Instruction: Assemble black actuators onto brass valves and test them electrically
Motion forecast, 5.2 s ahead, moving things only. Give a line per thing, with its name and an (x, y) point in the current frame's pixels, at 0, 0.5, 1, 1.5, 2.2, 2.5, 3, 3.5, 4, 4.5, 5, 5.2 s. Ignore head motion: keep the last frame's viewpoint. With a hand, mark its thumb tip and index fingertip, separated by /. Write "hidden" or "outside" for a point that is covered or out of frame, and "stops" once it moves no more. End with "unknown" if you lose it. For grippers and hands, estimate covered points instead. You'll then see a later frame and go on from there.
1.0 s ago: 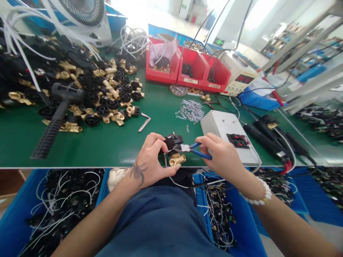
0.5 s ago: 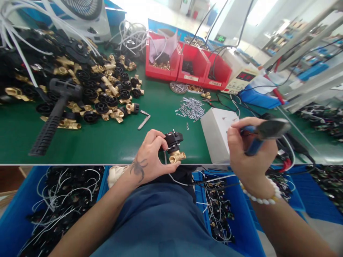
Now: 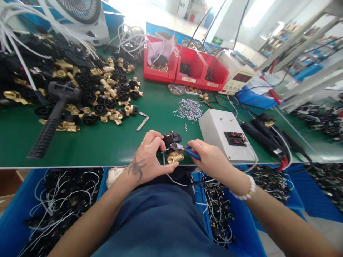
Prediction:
black actuator assembled with brass valve: (173, 146) (172, 146) (173, 147) (173, 146) (173, 146) (154, 139) (149, 139) (163, 148) (175, 152) (175, 150) stops
blue-handled cutting pliers: (186, 150) (221, 139) (186, 149) (200, 145) (198, 146) (186, 142) (197, 142) stops
left hand: (173, 161)/(164, 152) (172, 161)/(163, 153) (173, 161)/(162, 153) (173, 161)/(163, 153) (173, 161)/(163, 153) (157, 153)/(145, 147) (152, 156)/(138, 150) (163, 163)/(159, 154) (170, 169)/(174, 161) (171, 138)/(173, 137) (168, 139)/(170, 136) (171, 141)/(171, 135)
right hand: (201, 146)/(193, 146) (209, 139)/(203, 135) (202, 147)/(194, 147) (203, 142)/(196, 140) (196, 146)/(190, 143) (183, 146)/(191, 135) (173, 157)/(168, 145) (179, 143)/(162, 132) (175, 157)/(169, 137) (183, 150)/(173, 135) (191, 149)/(182, 132) (227, 110)/(229, 103)

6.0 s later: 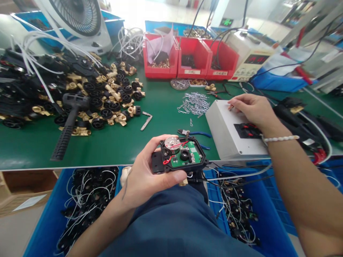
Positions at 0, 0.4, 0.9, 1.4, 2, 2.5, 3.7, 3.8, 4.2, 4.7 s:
black actuator assembled with brass valve: (179, 157) (180, 158) (178, 154) (176, 149) (177, 149) (176, 149) (172, 147) (172, 147) (173, 150) (172, 150)
left hand: (189, 169)/(177, 140) (189, 176)/(179, 139) (176, 148)/(178, 139) (166, 138)/(177, 137) (168, 137)/(179, 139) (167, 137)/(177, 135) (158, 136)/(178, 142) stops
right hand: (230, 102)/(227, 104) (231, 102)/(227, 104) (230, 102)/(227, 105) (231, 102)/(228, 105) (230, 103)/(227, 105) (231, 103)/(228, 105) (232, 94)/(229, 108) (231, 94)/(229, 107) (232, 98)/(229, 108) (228, 106)/(229, 105)

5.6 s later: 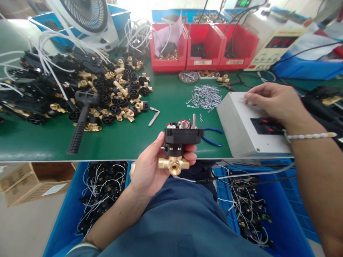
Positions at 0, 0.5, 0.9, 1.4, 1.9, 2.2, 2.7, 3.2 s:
black actuator assembled with brass valve: (180, 144) (169, 147) (153, 152) (178, 140) (181, 145) (182, 145) (185, 146) (180, 145)
left hand: (164, 132)/(188, 139) (163, 135)/(183, 142) (163, 134)/(176, 144) (169, 130)/(173, 127) (186, 148)/(171, 129) (172, 133)/(177, 132) (172, 133)/(183, 129) (161, 131)/(179, 130)
right hand: (243, 97)/(245, 98) (243, 98)/(244, 98) (240, 99)/(242, 98) (246, 96)/(245, 98) (245, 95)/(246, 98) (246, 96)/(245, 98) (244, 96)/(244, 98) (223, 161)/(218, 165)

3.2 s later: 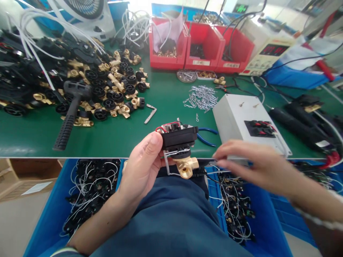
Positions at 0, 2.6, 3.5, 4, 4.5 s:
left hand: (161, 129)/(178, 128) (213, 203)/(209, 198) (61, 74)/(61, 75) outside unknown
right hand: (219, 162)/(214, 165) (257, 194)/(260, 196) unknown

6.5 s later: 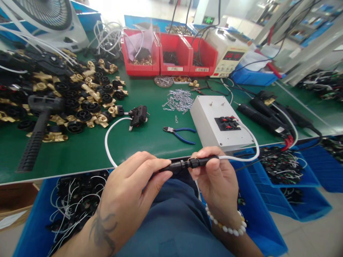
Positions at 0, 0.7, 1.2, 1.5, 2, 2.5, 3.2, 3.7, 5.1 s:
black actuator with white cable: (139, 116) (139, 116) (144, 119) (144, 118) (140, 134) (153, 137) (175, 164) (177, 165) (177, 168)
white test cable with black connector: (256, 155) (253, 153) (236, 148) stops
left hand: (169, 169)/(170, 165) (172, 175)/(170, 174) (139, 114)/(131, 109) (148, 122)/(143, 105) (154, 149)/(129, 113) (177, 170)/(173, 147) (178, 186)/(169, 148) (165, 173)/(158, 162) (159, 167)/(159, 167)
right hand: (211, 157)/(199, 157) (192, 163)/(181, 170) (233, 96)/(229, 91) (213, 100)/(210, 105) (219, 97)/(212, 102) (183, 137)/(150, 142) (206, 139)/(163, 137) (205, 142)/(166, 138) (205, 146)/(166, 142)

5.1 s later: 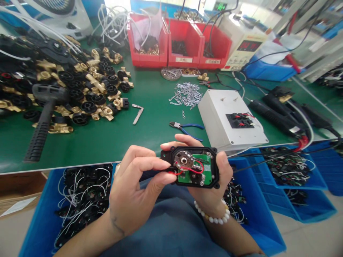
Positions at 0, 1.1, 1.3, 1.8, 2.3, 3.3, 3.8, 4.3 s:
blue-handled cutting pliers: (185, 128) (185, 128) (185, 128) (185, 128) (185, 128) (188, 132) (231, 132) (200, 161)
black actuator with white cable: (191, 167) (145, 120) stops
brass valve with round black collar: hidden (115, 106) (117, 108) (165, 155) (149, 161) (154, 147) (144, 146) (147, 146)
left hand: (170, 165)/(169, 165) (112, 109)/(108, 109) (115, 113)/(109, 111) (167, 170)/(165, 138) (161, 152)/(163, 154) (159, 155)/(165, 140) (155, 155)/(156, 139) (167, 159)/(155, 130)
right hand: (222, 144)/(177, 138) (152, 147)/(160, 123) (158, 148)/(157, 133) (160, 168)/(159, 143) (157, 167)/(150, 148) (192, 128)/(184, 139) (238, 134)/(201, 151) (183, 155)/(166, 167)

